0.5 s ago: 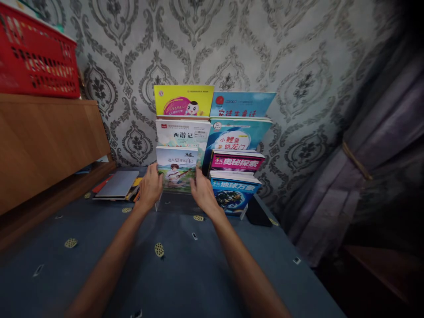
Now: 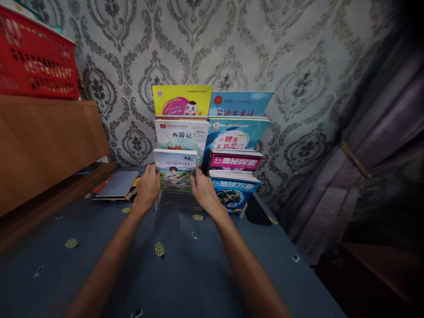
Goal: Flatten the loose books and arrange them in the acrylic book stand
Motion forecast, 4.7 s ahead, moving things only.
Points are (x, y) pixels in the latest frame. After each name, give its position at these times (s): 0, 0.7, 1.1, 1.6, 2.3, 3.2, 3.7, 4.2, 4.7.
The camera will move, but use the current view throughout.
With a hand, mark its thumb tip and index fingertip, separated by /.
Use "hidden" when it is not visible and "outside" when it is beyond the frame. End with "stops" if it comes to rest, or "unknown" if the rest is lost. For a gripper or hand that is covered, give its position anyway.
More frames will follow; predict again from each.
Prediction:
gray notebook: (118, 184) (118, 184) (118, 184) (118, 184) (119, 185) (122, 203) (123, 232) (138, 257) (184, 280)
left hand: (157, 173)/(157, 170) (157, 174)/(157, 171) (141, 175)/(143, 170) (132, 191)/(122, 190) (121, 190)/(119, 192) (130, 188)/(125, 185) (132, 211)/(124, 203) (138, 227)/(124, 223) (162, 245)/(159, 240)
right hand: (192, 177)/(190, 168) (194, 176)/(190, 173) (196, 177)/(192, 182) (189, 182)/(189, 194) (190, 185)/(187, 194) (183, 193)/(177, 192) (171, 220)/(168, 218) (186, 270)/(174, 261) (197, 269)/(189, 262)

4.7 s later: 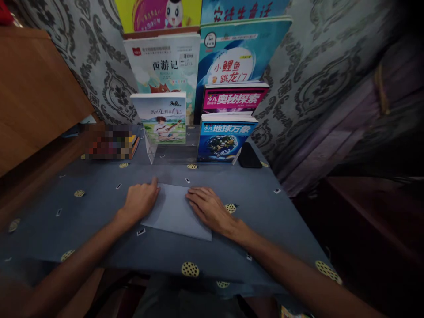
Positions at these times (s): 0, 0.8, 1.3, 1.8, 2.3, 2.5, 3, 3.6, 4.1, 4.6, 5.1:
gray notebook: (178, 210) (183, 211) (179, 210) (179, 200) (186, 184) (187, 183) (190, 194) (191, 201) stops
left hand: (159, 189)/(157, 186) (176, 208)/(177, 194) (181, 235)/(187, 215) (176, 217)/(182, 215) (169, 180)/(170, 187) (167, 173)/(166, 182) (172, 177)/(166, 185) (177, 187)/(179, 181) (176, 186)/(179, 180) stops
right hand: (190, 203)/(183, 199) (196, 195)/(187, 192) (195, 195)/(187, 191) (196, 192)/(189, 194) (216, 175)/(204, 178) (205, 189)/(201, 184) (208, 179)/(203, 180) (206, 185)/(206, 185) (187, 198)/(179, 188) (201, 184)/(195, 176) (202, 183)/(197, 176)

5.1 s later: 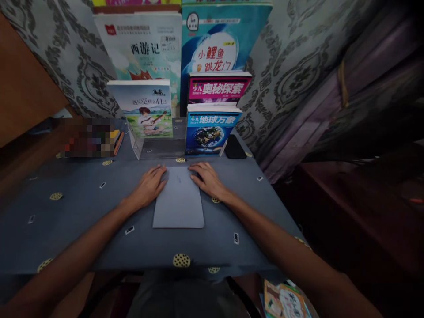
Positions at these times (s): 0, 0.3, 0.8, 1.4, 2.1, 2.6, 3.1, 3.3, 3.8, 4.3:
gray notebook: (179, 195) (179, 195) (177, 193) (176, 191) (175, 190) (177, 187) (174, 185) (174, 184) (171, 194) (163, 187)
left hand: (165, 180)/(168, 171) (177, 193)/(186, 189) (181, 228)/(193, 219) (164, 227)/(168, 212) (160, 198)/(168, 189) (161, 196)/(166, 187) (185, 209)/(182, 191) (182, 204)/(184, 188) (179, 217)/(191, 197) (188, 197)/(192, 188)
right hand: (191, 176)/(186, 169) (191, 176)/(187, 170) (196, 172)/(192, 168) (197, 170)/(191, 165) (175, 201)/(168, 198) (181, 219)/(171, 218) (202, 188)/(194, 184) (203, 189)/(194, 185) (201, 187)/(190, 184) (186, 175)/(179, 170)

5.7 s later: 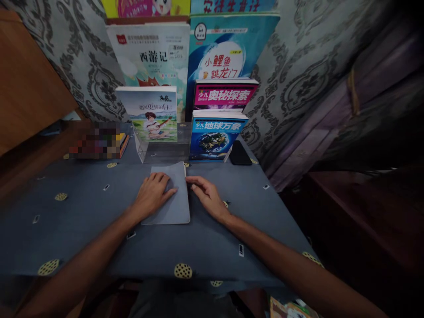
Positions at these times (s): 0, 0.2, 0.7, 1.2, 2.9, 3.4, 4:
gray notebook: (167, 194) (160, 197) (152, 196) (151, 196) (151, 158) (147, 96) (146, 99)
left hand: (175, 188)/(170, 181) (179, 186)/(176, 180) (174, 187)/(181, 181) (164, 199)/(176, 196) (129, 146)/(140, 147) (114, 95)/(116, 110) (115, 97)/(120, 99)
right hand: (191, 185)/(183, 180) (188, 190)/(178, 187) (193, 187)/(182, 176) (191, 190)/(181, 183) (165, 167)/(163, 163) (177, 100)/(173, 103) (171, 111)/(166, 107)

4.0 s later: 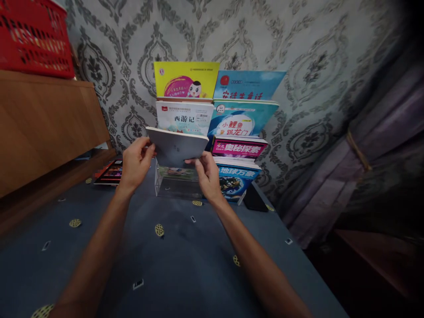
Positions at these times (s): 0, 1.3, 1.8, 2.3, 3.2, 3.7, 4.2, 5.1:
gray notebook: (177, 148) (175, 162) (176, 159) stops
left hand: (154, 145)/(156, 146) (157, 154)/(157, 159) (155, 155)/(157, 156) (157, 160)/(161, 161) (161, 162)/(161, 155) (159, 161)/(164, 156) (159, 160)/(164, 152) (147, 152)/(154, 154)
right hand: (196, 159)/(192, 155) (189, 169)/(190, 154) (189, 169)/(193, 151) (189, 168)/(192, 151) (188, 171)/(189, 156) (188, 171)/(187, 158) (188, 170)/(186, 159) (193, 165)/(189, 159)

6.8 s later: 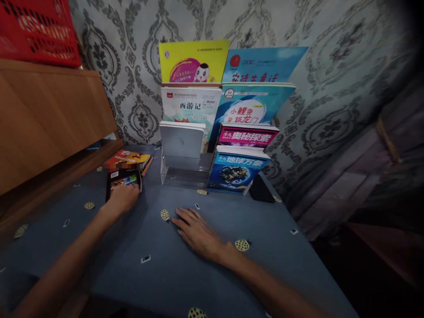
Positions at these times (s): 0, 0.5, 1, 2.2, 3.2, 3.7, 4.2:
black book with colorful pictures: (124, 184) (135, 206) (159, 231) (192, 230) stops
left hand: (137, 192)/(136, 191) (134, 185)/(131, 182) (150, 194)/(149, 196) (175, 205)/(173, 205) (178, 203)/(177, 207) (204, 262)/(207, 231) (194, 251)/(208, 240)
right hand: (179, 231)/(170, 222) (178, 230)/(171, 222) (190, 212)/(184, 203) (193, 258)/(184, 234) (214, 224)/(207, 211) stops

